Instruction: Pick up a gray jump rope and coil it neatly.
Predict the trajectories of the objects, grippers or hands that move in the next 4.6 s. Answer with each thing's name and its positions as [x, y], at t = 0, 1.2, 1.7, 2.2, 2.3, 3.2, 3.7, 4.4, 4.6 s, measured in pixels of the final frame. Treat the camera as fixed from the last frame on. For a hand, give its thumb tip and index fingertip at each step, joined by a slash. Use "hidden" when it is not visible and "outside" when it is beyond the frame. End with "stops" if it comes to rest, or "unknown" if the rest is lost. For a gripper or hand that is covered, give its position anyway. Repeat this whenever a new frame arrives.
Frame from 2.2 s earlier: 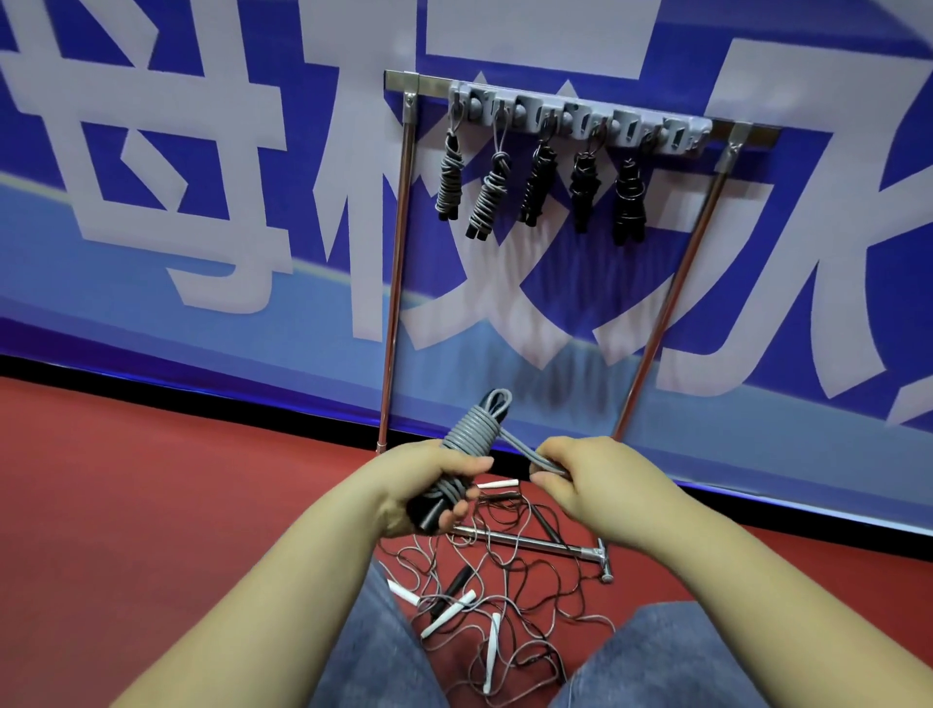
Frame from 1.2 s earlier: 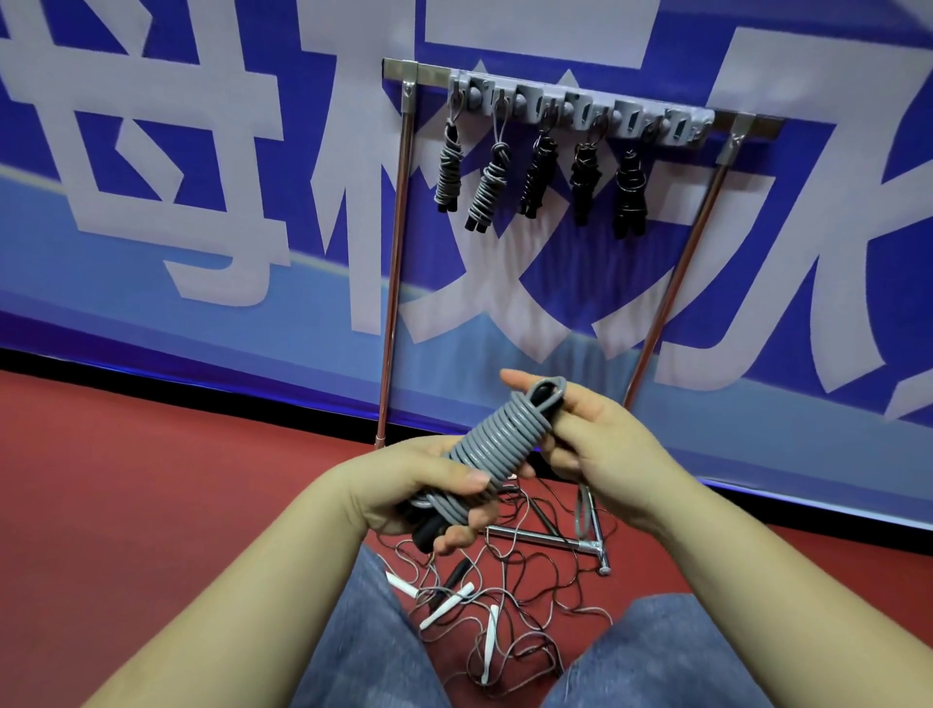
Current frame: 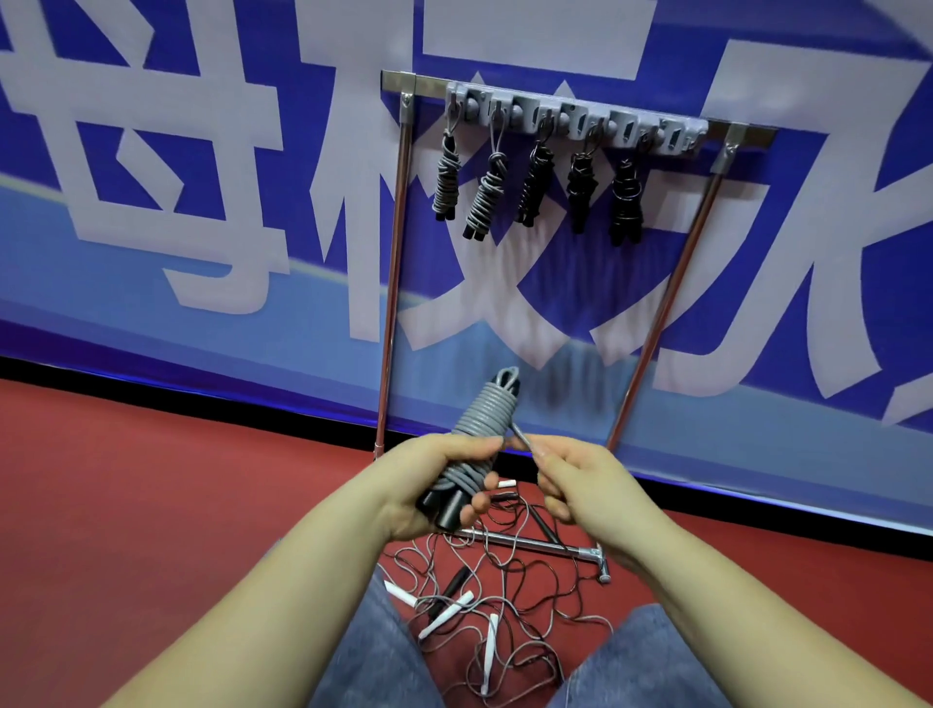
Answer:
gray jump rope with black handles: [474, 447] [495, 529] [478, 533] [480, 527] [482, 520] [467, 464] [471, 458] [486, 408] [490, 367]
left hand: [506, 446]/[514, 451] [561, 519]/[560, 507] [547, 493]/[534, 507] [544, 508]/[548, 499] [544, 515]/[552, 500] [517, 481]/[518, 460] [498, 477]/[505, 455] [524, 414]/[531, 397] [525, 374]/[532, 359]
right hand: [530, 445]/[499, 443] [510, 488]/[530, 479] [550, 436]/[540, 423] [531, 500]/[544, 478] [526, 497]/[541, 481] [491, 460]/[510, 442] [488, 456]/[490, 436] unknown

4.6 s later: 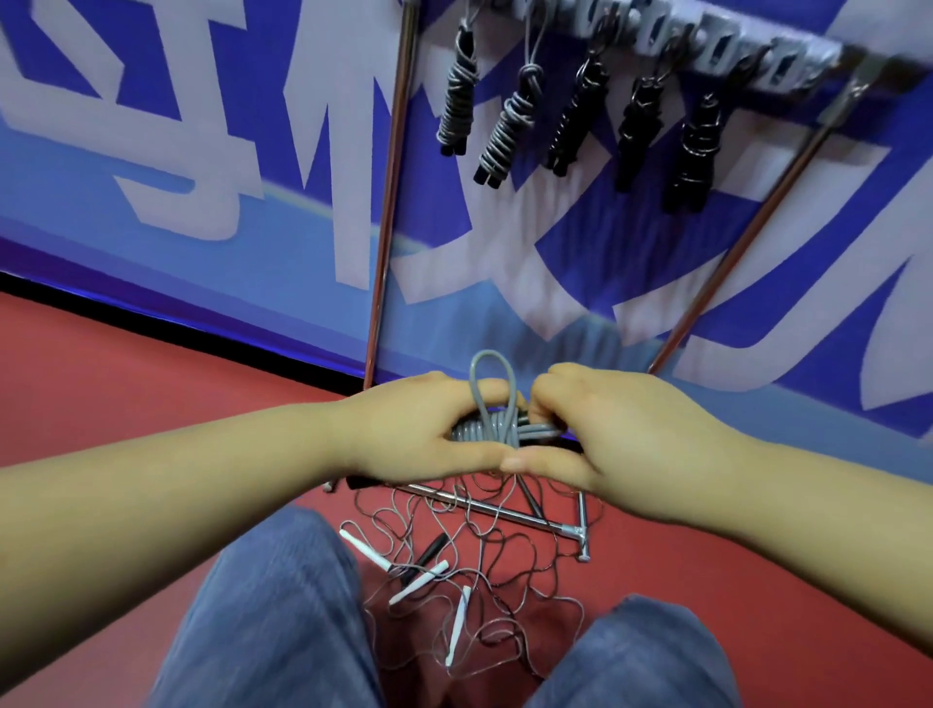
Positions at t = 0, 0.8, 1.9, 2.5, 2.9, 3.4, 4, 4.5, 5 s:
gray jump rope with black handles: [478, 431] [465, 363] [480, 418] [503, 427] [495, 432] [487, 430] [486, 431] [492, 423] [507, 431]
left hand: [527, 454]/[540, 414] [503, 367]/[504, 340] [498, 378]/[505, 372] [523, 395]/[532, 392] [509, 397]/[519, 393] [501, 393]/[508, 372] [509, 402]/[523, 368] [512, 411]/[501, 364] [520, 416]/[526, 385]
right hand: [490, 452]/[533, 424] [498, 356]/[525, 356] [497, 373]/[501, 363] [512, 390]/[516, 373] [517, 383]/[509, 394] [523, 395]/[520, 407] [513, 411]/[523, 423] [518, 392]/[520, 378] [575, 381]/[561, 390]

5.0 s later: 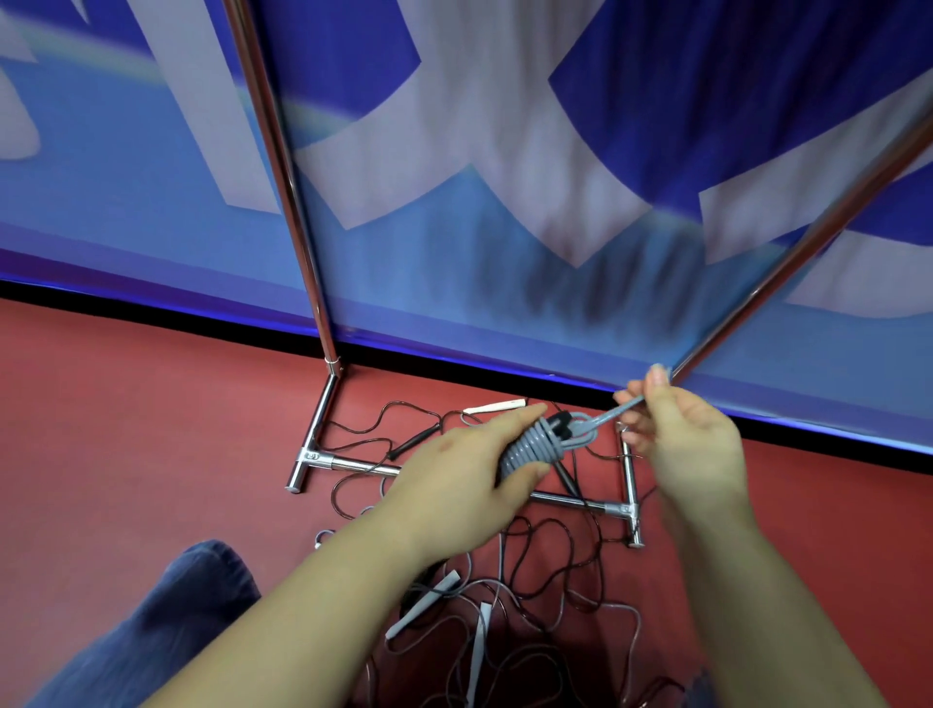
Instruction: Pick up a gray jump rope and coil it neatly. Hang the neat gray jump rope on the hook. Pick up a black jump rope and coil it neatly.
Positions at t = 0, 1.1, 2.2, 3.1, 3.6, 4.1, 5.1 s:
gray jump rope with black handles: [522, 455] outside outside outside stops
black jump rope: [532, 504] [532, 504] [532, 504] [532, 504] [532, 504] [532, 504] [510, 461]

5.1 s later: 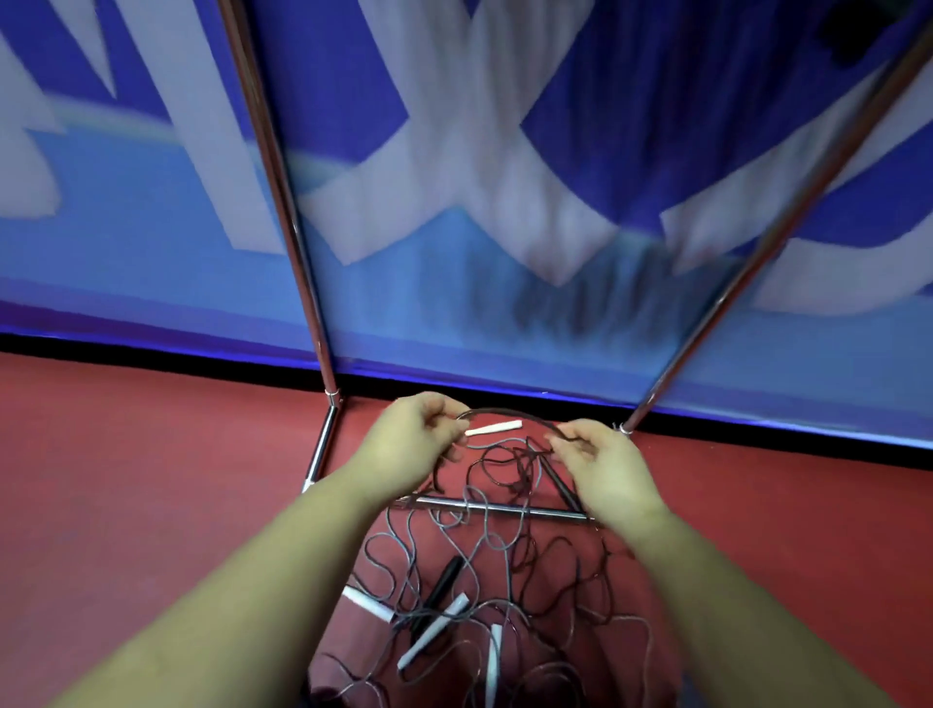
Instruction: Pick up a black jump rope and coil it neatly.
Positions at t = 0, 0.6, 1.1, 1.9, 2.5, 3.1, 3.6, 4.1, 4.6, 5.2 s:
black jump rope: [510, 460] [541, 481] [487, 459] [512, 470] [476, 478] [520, 468] [496, 465] [482, 485] [528, 486] [474, 485]
left hand: [461, 424]/[469, 425] [536, 527]/[547, 533] [472, 411]/[492, 412] [507, 450]/[528, 494] [464, 418]/[476, 427] [508, 456]/[526, 473] [498, 449]/[508, 460] [425, 385]/[440, 384] [531, 475]/[526, 522] [454, 407]/[465, 428]
right hand: [547, 441]/[545, 443] [631, 455]/[614, 444] [475, 520]/[473, 512] [552, 423]/[531, 436] [466, 553]/[462, 540] [541, 436]/[529, 441] [528, 430]/[519, 416] [459, 522]/[468, 543] [584, 410]/[560, 409] [447, 555]/[444, 534]

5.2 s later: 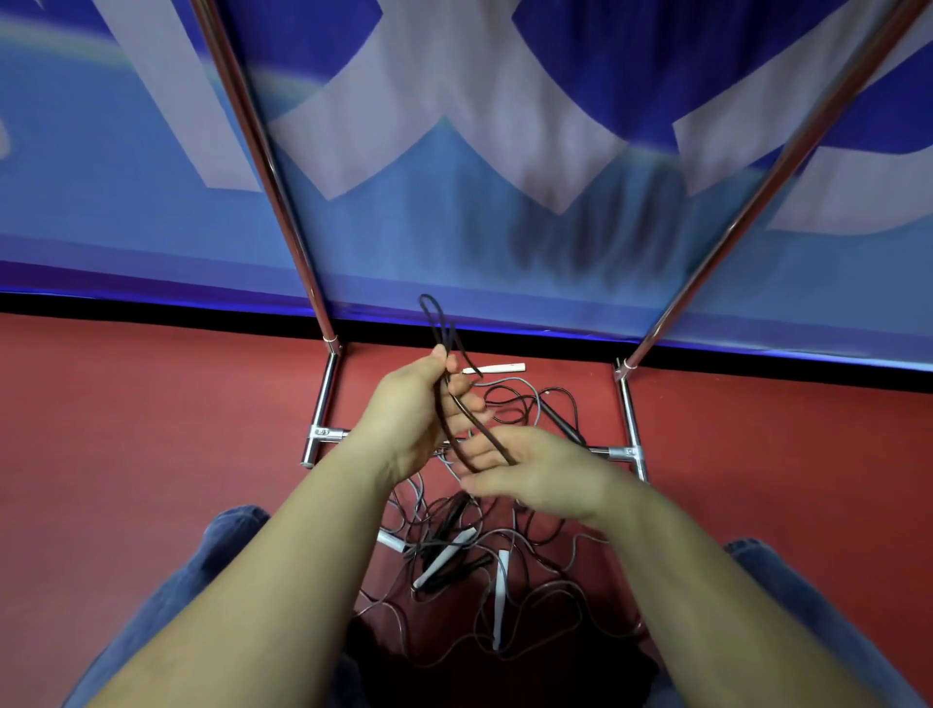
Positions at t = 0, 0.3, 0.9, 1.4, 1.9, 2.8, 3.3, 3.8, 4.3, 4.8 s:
black jump rope: [474, 423] [486, 417] [555, 407] [539, 419] [504, 428] [510, 407] [497, 440] [510, 436] [500, 464] [527, 430]
left hand: [448, 346]/[460, 366] [401, 327]/[437, 331] [494, 430]/[490, 440] [433, 362]/[450, 371] [430, 325]/[451, 331] [459, 373]/[473, 379] [488, 407]/[502, 425] [478, 391]/[489, 396] [454, 356]/[470, 370] [528, 420]/[541, 453]
right hand: [447, 492]/[444, 471] [481, 429]/[470, 444] [636, 341]/[611, 335] [576, 357]/[549, 362] [489, 425]/[484, 424] [511, 402]/[496, 405] [523, 385]/[507, 388] [520, 398]/[504, 404] [513, 402]/[497, 416] [587, 347]/[553, 347]

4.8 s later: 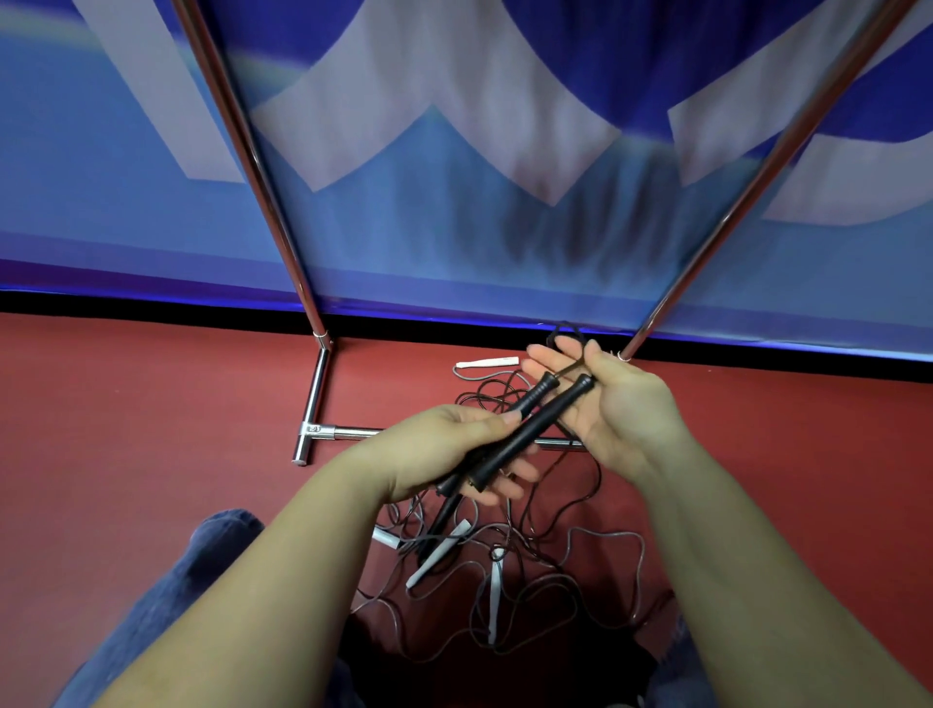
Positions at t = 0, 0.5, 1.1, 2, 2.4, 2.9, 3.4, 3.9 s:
black jump rope: [520, 426] [503, 432] [515, 420] outside hidden hidden hidden hidden
left hand: [521, 417]/[536, 450] [524, 424]/[535, 443] [544, 440]/[554, 449] unknown
right hand: [582, 341]/[546, 341] [546, 351]/[503, 358] [571, 349]/[561, 365] outside unknown

